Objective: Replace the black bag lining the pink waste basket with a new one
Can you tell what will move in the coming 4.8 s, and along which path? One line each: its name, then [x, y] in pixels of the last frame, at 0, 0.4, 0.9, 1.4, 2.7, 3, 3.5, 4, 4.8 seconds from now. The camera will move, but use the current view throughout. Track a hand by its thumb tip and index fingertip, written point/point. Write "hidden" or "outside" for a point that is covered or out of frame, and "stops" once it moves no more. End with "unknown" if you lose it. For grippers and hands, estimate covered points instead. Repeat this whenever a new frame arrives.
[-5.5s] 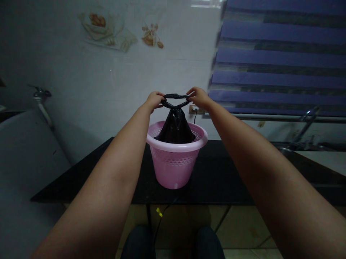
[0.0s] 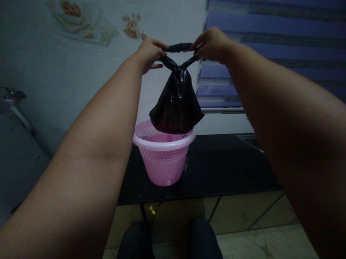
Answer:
tied black trash bag: [177, 99] [177, 98] [177, 97] [179, 95] [190, 97] [192, 98] [195, 99] [198, 100] [200, 104]
left hand: [174, 53]/[173, 47] [166, 57]/[170, 46] [166, 53]/[172, 44] [172, 52]/[175, 37] [177, 52]/[187, 35] [178, 54]/[187, 41] [182, 56]/[190, 43] [182, 60]/[192, 48] [185, 65]/[195, 53]

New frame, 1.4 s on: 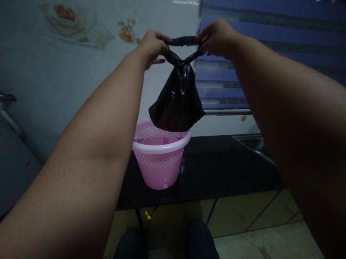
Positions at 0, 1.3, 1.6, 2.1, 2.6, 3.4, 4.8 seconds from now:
tied black trash bag: [177, 96] [189, 97] [191, 99] [194, 99] [196, 101] [198, 104] [197, 110]
left hand: [171, 53]/[174, 39] [176, 53]/[186, 37] [177, 55]/[185, 42] [180, 57]/[188, 44] [181, 61]/[190, 49] [183, 66]/[193, 55] [183, 75]/[191, 64]
right hand: [200, 52]/[194, 44] [209, 51]/[203, 42] [210, 53]/[205, 43] [213, 55]/[209, 44] [216, 55]/[211, 45] [217, 60]/[211, 51] [216, 70]/[210, 63]

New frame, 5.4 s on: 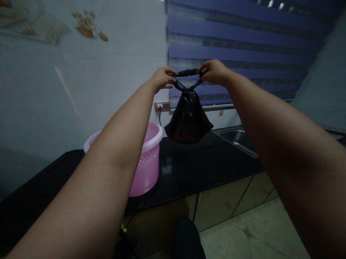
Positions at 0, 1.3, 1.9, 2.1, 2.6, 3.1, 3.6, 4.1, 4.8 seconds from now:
tied black trash bag: [189, 115] [188, 121] [186, 123] [186, 124] [185, 125] [186, 128] [186, 131] [185, 133] [186, 136]
left hand: [174, 84]/[180, 76] [173, 93]/[179, 87] [173, 95]/[177, 91] [172, 95]/[176, 92] [172, 97]/[176, 95] [172, 102]/[175, 99] [171, 105]/[175, 101] [172, 107]/[174, 102] [173, 112]/[176, 109]
right hand: [202, 81]/[195, 74] [199, 91]/[193, 85] [197, 95]/[193, 88] [197, 96]/[192, 89] [196, 98]/[191, 92] [195, 102]/[191, 96] [195, 105]/[191, 99] [195, 107]/[190, 102] [194, 112]/[190, 106]

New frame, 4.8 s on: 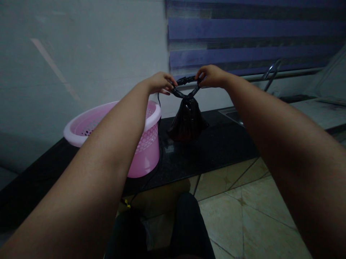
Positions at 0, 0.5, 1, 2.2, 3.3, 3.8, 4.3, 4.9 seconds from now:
tied black trash bag: [188, 119] [187, 121] [185, 124] [185, 129] stops
left hand: [172, 90]/[177, 86] [173, 93]/[178, 89] [172, 94]/[177, 92] [173, 98]/[178, 96] [162, 84]/[167, 82] [140, 87]/[145, 85] [122, 92]/[129, 91] [109, 98]/[115, 97]
right hand: [199, 89]/[194, 81] [195, 92]/[192, 85] [194, 95]/[192, 88] [194, 98]/[192, 96] [188, 87]/[188, 88] [170, 89]/[170, 92] [159, 96]/[160, 98] [158, 101]/[159, 102]

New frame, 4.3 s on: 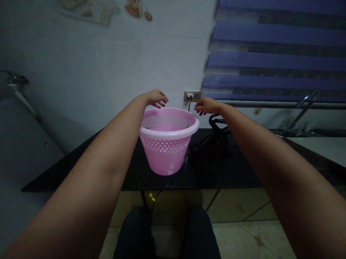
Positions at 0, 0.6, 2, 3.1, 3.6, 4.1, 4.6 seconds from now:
left hand: [166, 103]/[171, 102] [155, 105]/[158, 105] [144, 114]/[145, 117] [144, 114]/[147, 116] [144, 114]/[147, 116] [140, 115]/[146, 117] [136, 116]/[136, 117]
right hand: [195, 110]/[193, 112] [192, 114]/[191, 114] [193, 116]/[194, 116] [192, 116]/[188, 114] [192, 117]/[188, 114] [194, 118]/[192, 112] [196, 119]/[192, 111]

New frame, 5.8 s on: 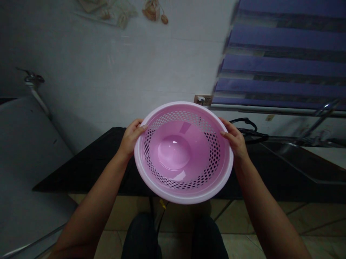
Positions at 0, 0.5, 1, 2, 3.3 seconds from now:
pink waste basket: [182, 153] [183, 154] [183, 156] [185, 159] [192, 166]
left hand: [149, 126]/[147, 125] [148, 129]/[147, 127] [147, 133]/[146, 131] [146, 149]/[144, 144] [151, 187]/[156, 180]
right hand: [219, 132]/[216, 118] [220, 133]/[217, 118] [221, 136]/[219, 121] [222, 138]/[218, 124] [226, 141]/[226, 130]

